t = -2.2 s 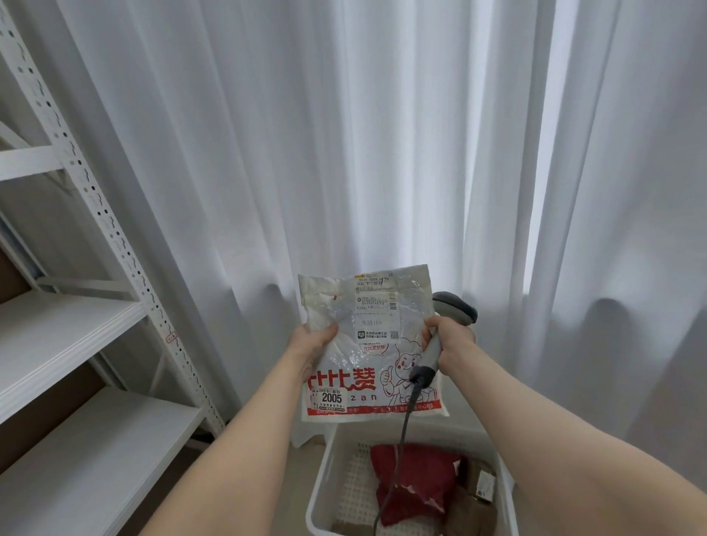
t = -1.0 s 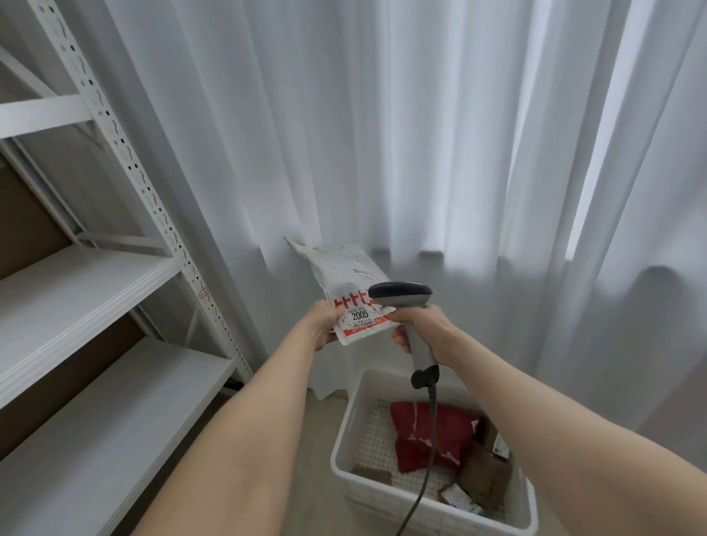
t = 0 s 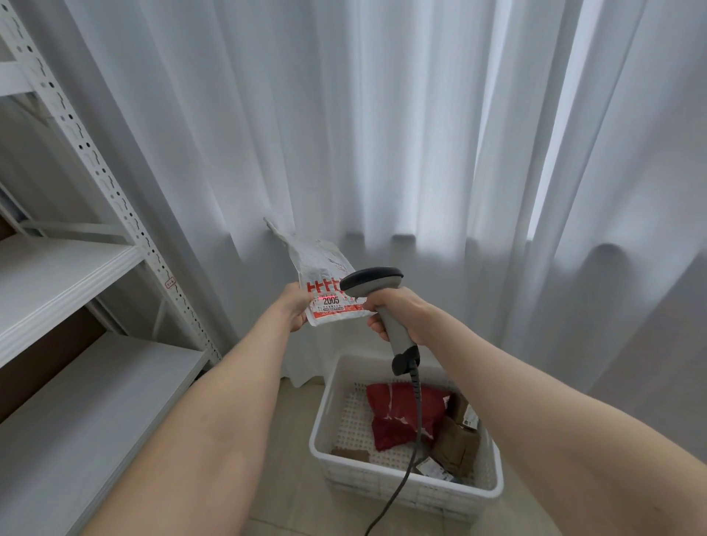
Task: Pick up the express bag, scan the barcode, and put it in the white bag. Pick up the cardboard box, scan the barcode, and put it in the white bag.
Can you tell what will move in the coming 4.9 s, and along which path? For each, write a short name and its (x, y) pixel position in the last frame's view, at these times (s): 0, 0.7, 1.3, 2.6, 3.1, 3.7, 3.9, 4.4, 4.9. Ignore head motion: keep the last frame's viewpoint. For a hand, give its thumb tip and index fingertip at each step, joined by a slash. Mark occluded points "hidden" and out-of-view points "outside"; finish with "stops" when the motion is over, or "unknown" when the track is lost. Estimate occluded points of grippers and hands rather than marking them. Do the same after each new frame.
gray corded barcode scanner: (388, 312) (384, 310) (386, 305) (313, 534) outside outside outside outside outside
white express bag with red print: (325, 276) (319, 279) (317, 277) outside outside outside outside outside hidden
left hand: (323, 294)/(328, 288) (317, 293)/(324, 288) (316, 292)/(322, 285) outside outside outside outside outside outside
right hand: (368, 309)/(364, 310) (362, 306)/(360, 305) (364, 301)/(362, 301) outside/(295, 527) outside outside outside outside outside

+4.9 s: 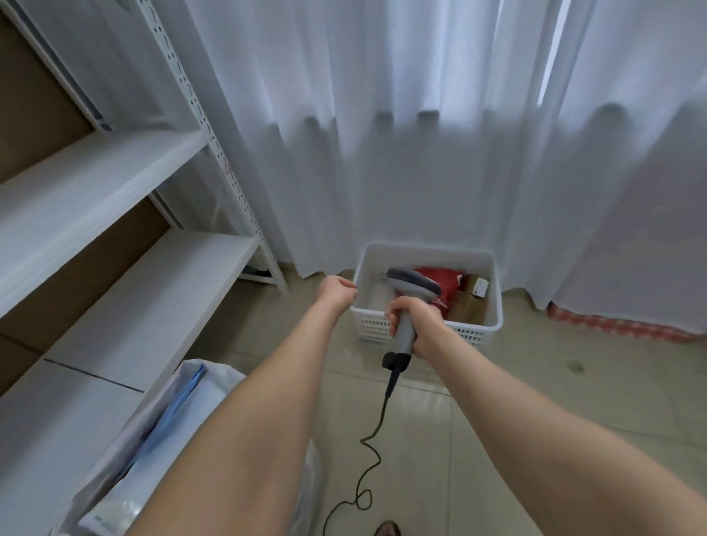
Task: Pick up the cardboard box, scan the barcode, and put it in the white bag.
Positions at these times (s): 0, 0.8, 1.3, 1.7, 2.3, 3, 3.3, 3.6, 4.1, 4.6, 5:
gray corded barcode scanner: (408, 313) (475, 235) (441, 251) (407, 293) (400, 310) (424, 239) (434, 197) (433, 163) (448, 155) (487, 169) (522, 168)
small cardboard box with large label: (385, 320) (385, 320) (385, 320) (385, 320) (386, 315) (400, 229) (407, 181) (404, 143) (400, 119) (435, 137) (464, 145)
left hand: (352, 292)/(357, 289) (435, 225)/(437, 225) (415, 255)/(415, 256) (384, 296)/(385, 300) (377, 314)/(372, 321) (382, 226)/(378, 233) (385, 187)/(381, 188) (381, 150)/(381, 148) (399, 150)/(394, 152) (420, 166)/(411, 168) (439, 173)/(427, 175)
right hand: (390, 311)/(391, 310) (464, 230)/(465, 229) (433, 248)/(433, 249) (398, 290)/(400, 292) (392, 305)/(391, 313) (413, 233)/(414, 238) (422, 184)/(424, 197) (418, 156)/(418, 162) (433, 147)/(437, 146) (470, 165)/(469, 166) (502, 163)/(501, 164)

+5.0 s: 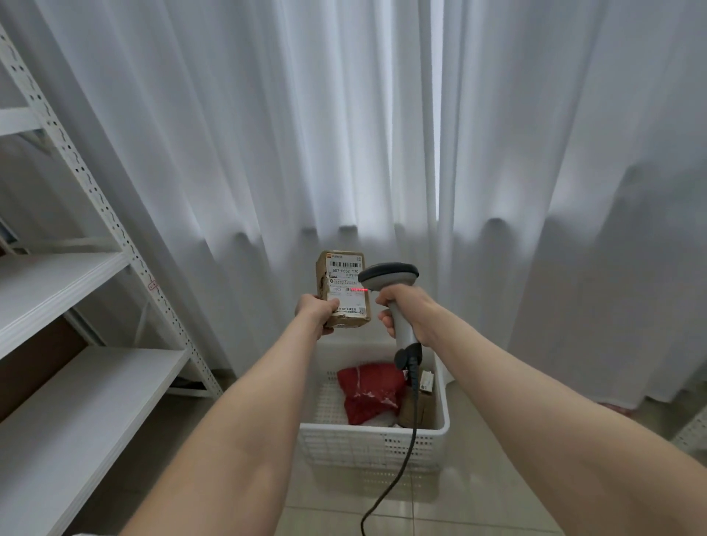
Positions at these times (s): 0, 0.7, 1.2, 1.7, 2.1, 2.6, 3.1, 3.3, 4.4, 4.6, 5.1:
gray corded barcode scanner: (398, 308) (358, 341) (196, 439) outside outside outside (225, 497) (314, 444) (421, 342) (419, 350) (421, 367)
small cardboard box with large label: (344, 288) (298, 340) (103, 488) outside outside outside outside outside hidden hidden hidden
left hand: (338, 303)/(329, 302) (277, 339)/(285, 339) (128, 483)/(137, 453) outside outside outside (144, 488)/(144, 465) (242, 428)/(236, 413) (393, 336)/(387, 334) (397, 347)/(393, 345) (406, 375)/(406, 373)
right hand: (380, 304)/(379, 305) (336, 333)/(345, 332) (155, 441)/(180, 428) outside outside outside (198, 487)/(210, 485) (287, 433)/(293, 434) (410, 334)/(412, 340) (410, 344)/(414, 348) (411, 360)/(420, 367)

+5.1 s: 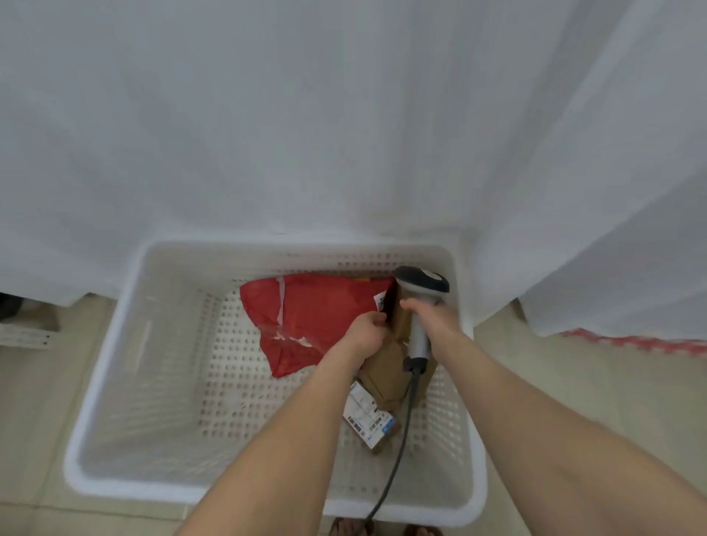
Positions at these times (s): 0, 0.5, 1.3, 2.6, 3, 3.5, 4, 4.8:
gray corded barcode scanner: (420, 314) (414, 304) (341, 254) hidden hidden hidden hidden hidden
cardboard box with red sticker: (402, 315) (395, 311) (247, 256) hidden hidden hidden hidden hidden
left hand: (380, 331)/(381, 316) (378, 323)/(382, 311) (163, 145)/(216, 228) unknown
right hand: (396, 298)/(416, 306) (393, 295)/(400, 300) (240, 196)/(296, 236) unknown

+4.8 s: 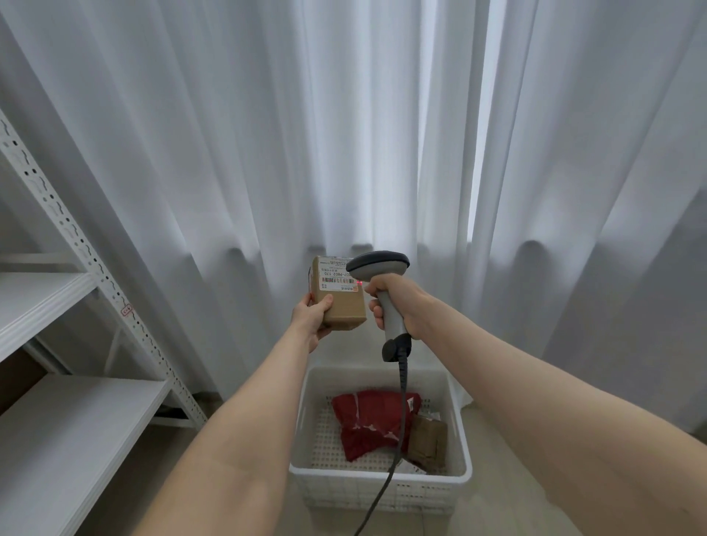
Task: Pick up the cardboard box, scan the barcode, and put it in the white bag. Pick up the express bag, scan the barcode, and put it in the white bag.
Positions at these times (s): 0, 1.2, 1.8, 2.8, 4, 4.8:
gray corded barcode scanner: (387, 298) (338, 402) outside outside outside outside
cardboard box with red sticker: (337, 292) (276, 436) outside outside outside outside
left hand: (333, 298)/(322, 293) (255, 410)/(268, 412) outside outside outside outside
right hand: (367, 294)/(369, 295) (301, 401)/(322, 387) outside outside outside outside

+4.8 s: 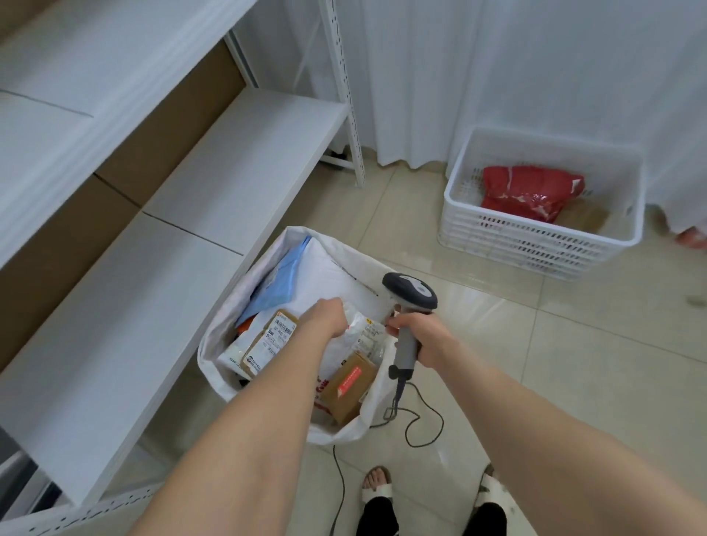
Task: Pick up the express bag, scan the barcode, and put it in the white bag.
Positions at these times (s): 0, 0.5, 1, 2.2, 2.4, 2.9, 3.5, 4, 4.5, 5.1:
gray corded barcode scanner: (408, 323) (624, 205) outside (622, 184) (606, 200) (603, 201) (601, 208) (627, 148) outside outside
larger brown cardboard box: (581, 217) (581, 217) (581, 217) (581, 217) (581, 217) (579, 213) (577, 215) (596, 147) (667, 44) outside
left hand: (335, 318)/(337, 307) (493, 177)/(491, 166) (644, 74)/(631, 72) (580, 186)/(579, 188) (575, 201)/(572, 204) (587, 197)/(580, 204) (577, 195)/(569, 203) (597, 115)/(583, 138) (667, 17)/(652, 37) outside
right hand: (390, 328)/(391, 314) (590, 212)/(603, 198) outside (613, 175)/(616, 181) (601, 187)/(596, 201) (594, 191)/(591, 201) (591, 200)/(592, 205) (618, 128)/(612, 150) outside/(682, 58) outside

